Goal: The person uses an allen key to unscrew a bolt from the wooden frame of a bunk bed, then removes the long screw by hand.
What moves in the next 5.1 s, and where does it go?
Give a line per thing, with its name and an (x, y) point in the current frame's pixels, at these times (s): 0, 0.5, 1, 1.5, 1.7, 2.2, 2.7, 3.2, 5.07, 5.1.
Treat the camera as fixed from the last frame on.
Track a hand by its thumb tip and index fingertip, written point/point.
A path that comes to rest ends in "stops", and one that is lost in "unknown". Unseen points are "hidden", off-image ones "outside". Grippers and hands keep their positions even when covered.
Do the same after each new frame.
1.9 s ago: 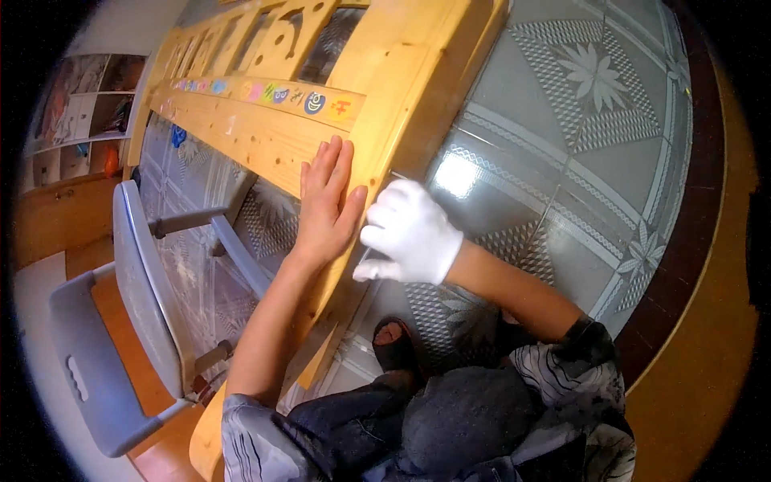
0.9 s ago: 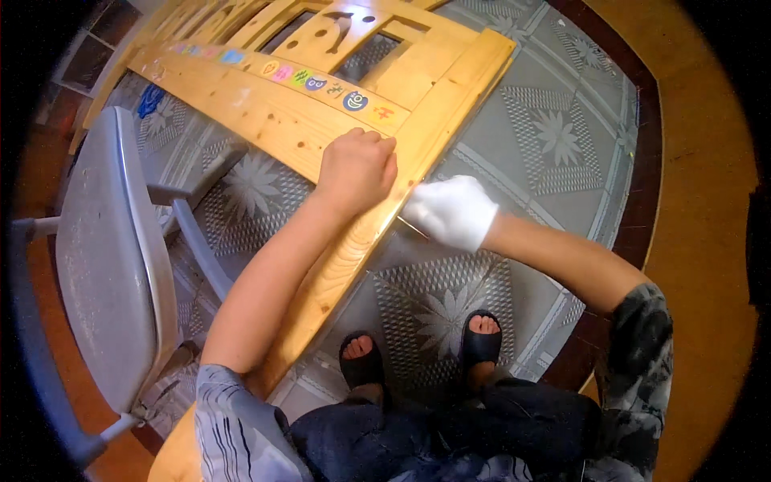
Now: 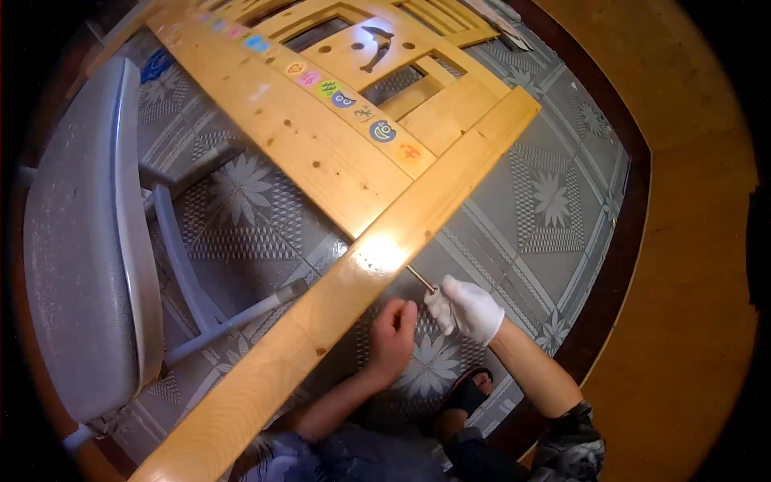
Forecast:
left hand: (416, 305)/(419, 311) (424, 267)/(438, 265) (419, 269)/(427, 266) (418, 271)/(427, 270) (415, 267)/(424, 256) (416, 274)/(430, 265) (381, 282)/(399, 273) (322, 298)/(348, 294) (389, 356)/(400, 349) (398, 348)/(408, 342)
right hand: (450, 276)/(429, 300) (438, 286)/(434, 301) (437, 286)/(436, 301) (434, 288)/(432, 290) (436, 277)/(424, 297) (430, 281)/(429, 289) (433, 279)/(446, 299) (427, 280)/(439, 302) (470, 335)/(474, 322) (467, 332)/(471, 319)

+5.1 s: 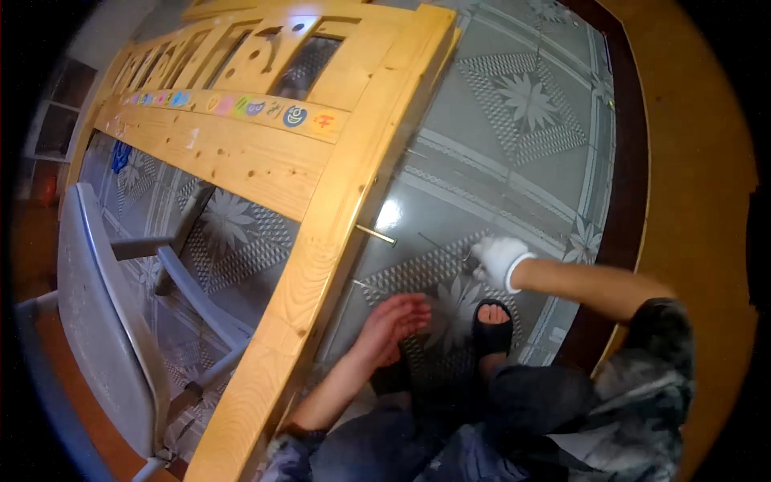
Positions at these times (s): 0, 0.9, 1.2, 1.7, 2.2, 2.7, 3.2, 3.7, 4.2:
long silver allen key: (438, 246) (440, 236) (436, 249) (419, 265) (422, 259) (423, 263) (427, 265) (436, 264) (435, 265)
left hand: (407, 308)/(419, 298) (442, 240)/(438, 247) (442, 245)/(441, 249) (433, 261)/(432, 265) (430, 255)/(433, 258) (423, 257)/(428, 257) (418, 252)/(423, 251) stops
right hand: (482, 271)/(484, 256) (463, 262)/(464, 260) (455, 280)/(457, 274) (447, 290)/(447, 297) (457, 263)/(457, 286) (443, 279)/(450, 280) (462, 285)/(471, 285) (481, 275)/(477, 303) (477, 276)/(469, 313)

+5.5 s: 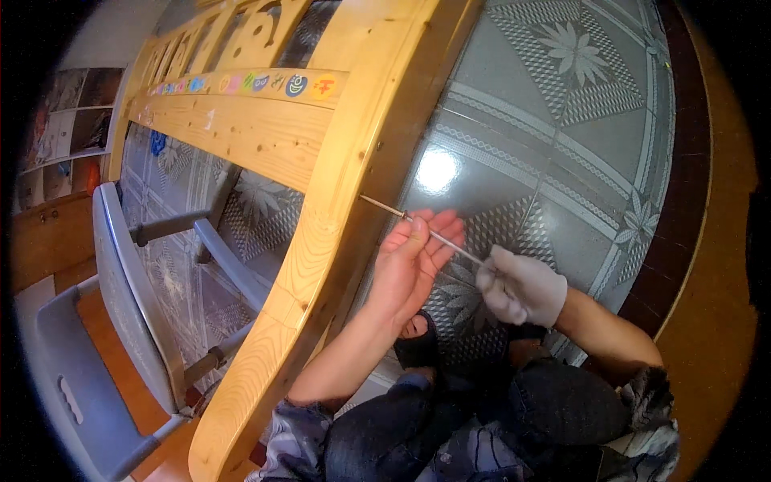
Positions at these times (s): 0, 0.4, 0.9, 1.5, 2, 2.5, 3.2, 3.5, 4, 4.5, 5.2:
long brass-colored bolt: (383, 206) (382, 206) (383, 206) (385, 202) (385, 202) (388, 202) (388, 202) (390, 202) (393, 200) (398, 199) (399, 197)
long silver allen key: (448, 243) (449, 237) (449, 243) (446, 234) (458, 229) (460, 232) (461, 238) (457, 235) (463, 230) (466, 236) (471, 230)
left hand: (417, 219)/(432, 214) (415, 216)/(428, 212) (399, 210)/(416, 205) (399, 205)/(419, 199) (408, 203)/(429, 196) (412, 204)/(433, 195) (414, 203)/(428, 201) (414, 201)/(427, 200) (417, 202)/(435, 196) (435, 209)/(443, 198) (434, 202)/(443, 194)
right hand: (492, 251)/(487, 282) (485, 269)/(498, 255) (481, 277)/(499, 275) (486, 263)/(484, 250) (516, 244)/(512, 282) (501, 263)/(490, 268) (503, 250)/(479, 268) (488, 272)/(487, 254) (503, 257)/(503, 247) (520, 230)/(500, 257) (506, 246)/(501, 259)

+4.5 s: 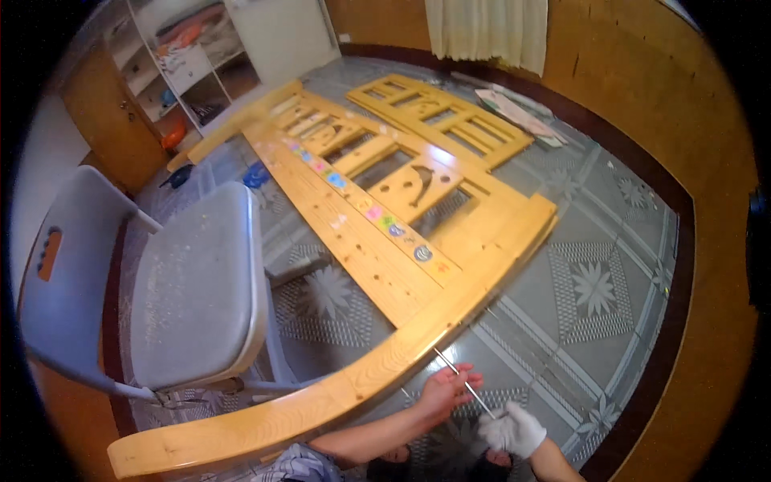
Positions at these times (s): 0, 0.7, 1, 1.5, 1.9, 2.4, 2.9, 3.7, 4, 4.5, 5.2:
right hand: (513, 402)/(492, 417) (502, 408)/(493, 418) (508, 404)/(507, 426) (519, 397)/(502, 424) (497, 415)/(503, 422) (512, 405)/(499, 423) (494, 419)/(489, 416) (484, 421)/(483, 425) (492, 416)/(486, 424) (488, 409)/(488, 408) (487, 422)/(497, 423)

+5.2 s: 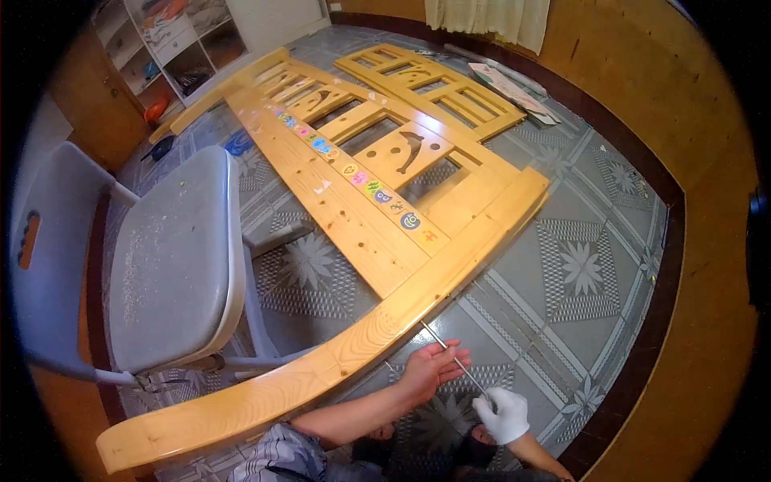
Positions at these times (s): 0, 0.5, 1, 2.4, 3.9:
right hand: (475, 402)/(486, 402) (493, 388)/(480, 408) (504, 386)/(478, 409) (481, 397)/(478, 399) (473, 393)/(483, 390)

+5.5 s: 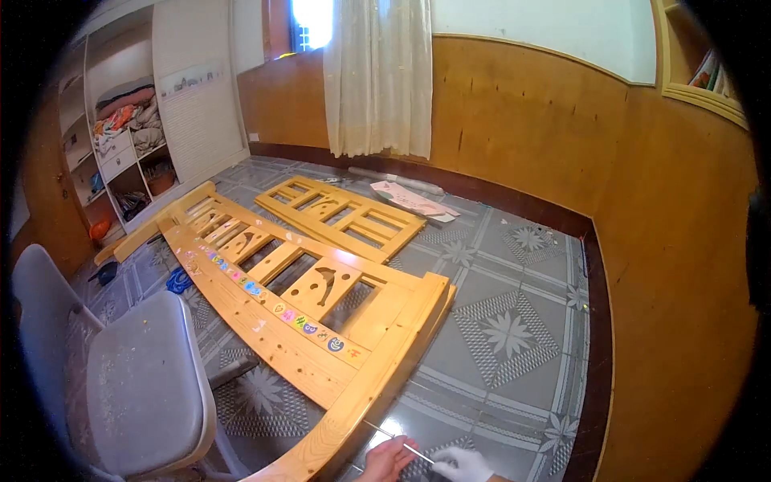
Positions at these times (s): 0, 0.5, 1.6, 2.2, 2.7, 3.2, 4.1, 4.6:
long silver allen key: (418, 453) (426, 449) (424, 451) (426, 448) (422, 454) (425, 448) (418, 449) (439, 446)
left hand: (401, 438)/(406, 436) (405, 437)/(408, 435) (402, 436)/(404, 433) (402, 435)/(404, 433) (401, 436)/(405, 434) (401, 437)/(403, 434) (393, 433)/(398, 429) (386, 428)/(392, 426)
right hand: (433, 461)/(438, 456) (437, 456)/(441, 460) (455, 439)/(442, 464) (443, 453)/(445, 460) (445, 451)/(445, 459) (438, 458)/(440, 460) (437, 464)/(451, 464) (455, 456)/(462, 454)

